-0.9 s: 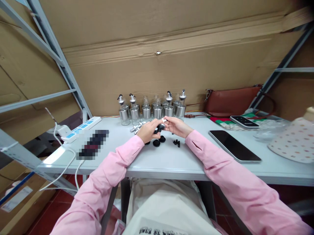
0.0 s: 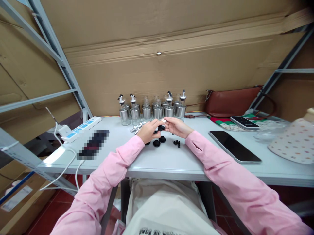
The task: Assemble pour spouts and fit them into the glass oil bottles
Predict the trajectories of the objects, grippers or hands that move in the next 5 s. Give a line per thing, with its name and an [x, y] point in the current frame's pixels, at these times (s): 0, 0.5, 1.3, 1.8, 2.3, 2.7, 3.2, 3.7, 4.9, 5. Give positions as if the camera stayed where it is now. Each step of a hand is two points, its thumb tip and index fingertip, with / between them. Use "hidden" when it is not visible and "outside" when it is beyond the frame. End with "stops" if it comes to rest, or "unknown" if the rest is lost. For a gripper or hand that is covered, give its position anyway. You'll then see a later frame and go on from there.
silver pour spout with black base: [162, 126] [157, 124] [158, 126] [158, 127] [159, 126] [158, 125] [156, 125] [155, 127] [160, 127] [160, 127]
black spout lever: hidden hidden hidden hidden hidden hidden [175, 133] [174, 131] [163, 121] [163, 122]
left hand: [157, 132]/[164, 125] [155, 128]/[158, 121] [157, 130]/[155, 131] [156, 130]/[152, 133] [157, 130]/[155, 130] [159, 129]/[161, 122] [155, 131]/[160, 126] [158, 129]/[159, 127] [160, 133]/[163, 118] [161, 134]/[163, 119]
right hand: [163, 118]/[163, 121] [163, 120]/[163, 119] [160, 130]/[160, 125] [161, 130]/[160, 126] [162, 129]/[161, 125] [161, 127]/[159, 123] [176, 130]/[178, 130] [175, 130]/[176, 131] [163, 122]/[166, 121] [163, 122]/[165, 121]

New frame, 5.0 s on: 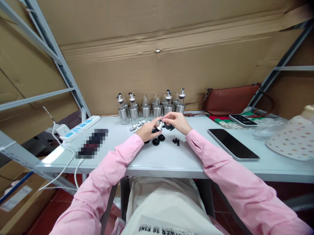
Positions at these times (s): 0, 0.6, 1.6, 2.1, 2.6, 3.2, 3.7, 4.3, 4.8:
left hand: [160, 133]/[162, 118] [158, 132]/[161, 116] [156, 134]/[162, 123] [155, 131]/[157, 119] [155, 132]/[157, 123] [155, 132]/[159, 119] stops
right hand: [162, 121]/[164, 120] [162, 122]/[161, 120] [161, 123]/[163, 116] [159, 124]/[160, 128] [159, 126]/[159, 129] [159, 124]/[161, 128] [158, 124]/[161, 129] [161, 122]/[159, 125] [162, 124]/[158, 125]

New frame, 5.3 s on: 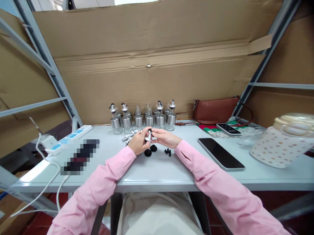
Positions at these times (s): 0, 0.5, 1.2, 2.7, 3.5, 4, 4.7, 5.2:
silver pour spout with black base: [149, 136] [156, 128] [166, 126] [145, 135] [149, 138] [137, 115] [138, 105] [138, 106]
glass oil bottle with steel sleeve: [139, 121] [139, 121] [138, 117] [156, 158] [157, 156] [146, 131] [139, 120] [139, 120]
black spout lever: [150, 131] [157, 123] [166, 123] [144, 130] [149, 131] [134, 108] [137, 100] [137, 103]
left hand: [147, 141]/[151, 128] [143, 129]/[143, 120] [138, 108]/[138, 106] [164, 148]/[159, 135] [168, 157]/[157, 140] [154, 132]/[142, 123] [143, 118]/[139, 112] [143, 121]/[137, 114]
right hand: [152, 133]/[148, 134] [157, 123]/[156, 126] [167, 118]/[171, 127] [149, 125]/[162, 138] [151, 123]/[161, 140] [178, 104]/[167, 111] [165, 115]/[164, 118] [150, 130]/[146, 125]

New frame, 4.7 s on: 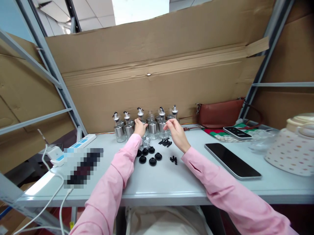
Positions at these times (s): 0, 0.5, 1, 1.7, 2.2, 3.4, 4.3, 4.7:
silver pour spout cone: hidden hidden [142, 137] [157, 139] [153, 140] [156, 137] stops
clear plastic spout insert: hidden hidden [148, 139] [159, 138] hidden hidden hidden hidden
small black spout plug: hidden hidden hidden [171, 159] [171, 159] [162, 134] [159, 133] hidden
left hand: [146, 125]/[142, 120] [146, 128]/[140, 122] [140, 135]/[145, 129] [156, 146]/[159, 142] [157, 145]/[154, 139] stops
right hand: [168, 122]/[167, 125] [154, 138]/[150, 133] [150, 139]/[149, 139] [157, 135]/[158, 136] [170, 157]/[169, 156] [161, 130]/[163, 132] [160, 130]/[163, 133] [160, 130]/[157, 131]

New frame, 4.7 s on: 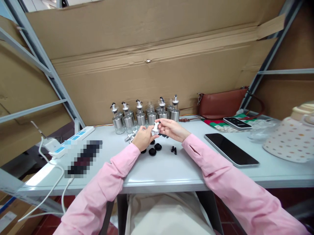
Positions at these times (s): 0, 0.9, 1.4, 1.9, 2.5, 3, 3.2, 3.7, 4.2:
round black spout base: [152, 142] [152, 142] [152, 141] [153, 140] [154, 128] [156, 128] [158, 128] [157, 129] [156, 132]
left hand: [158, 135]/[155, 129] [155, 133]/[153, 128] [151, 139]/[154, 137] [154, 143]/[154, 140] [155, 132]/[152, 132] [157, 134]/[153, 134] [156, 134]/[156, 133] [155, 133]/[156, 123] [153, 137]/[159, 125]

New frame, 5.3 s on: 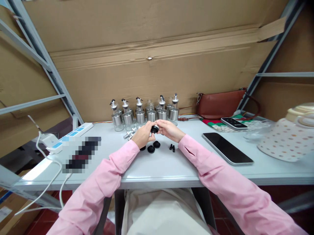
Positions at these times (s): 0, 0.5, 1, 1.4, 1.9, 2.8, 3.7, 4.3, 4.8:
round black spout base: [155, 129] [155, 130] [155, 128] [156, 128] [157, 129] [151, 124] stops
left hand: [151, 134]/[156, 127] [151, 134]/[157, 127] [152, 133]/[157, 124] [154, 133]/[155, 127] [154, 133]/[155, 131] [151, 126]/[150, 126] stops

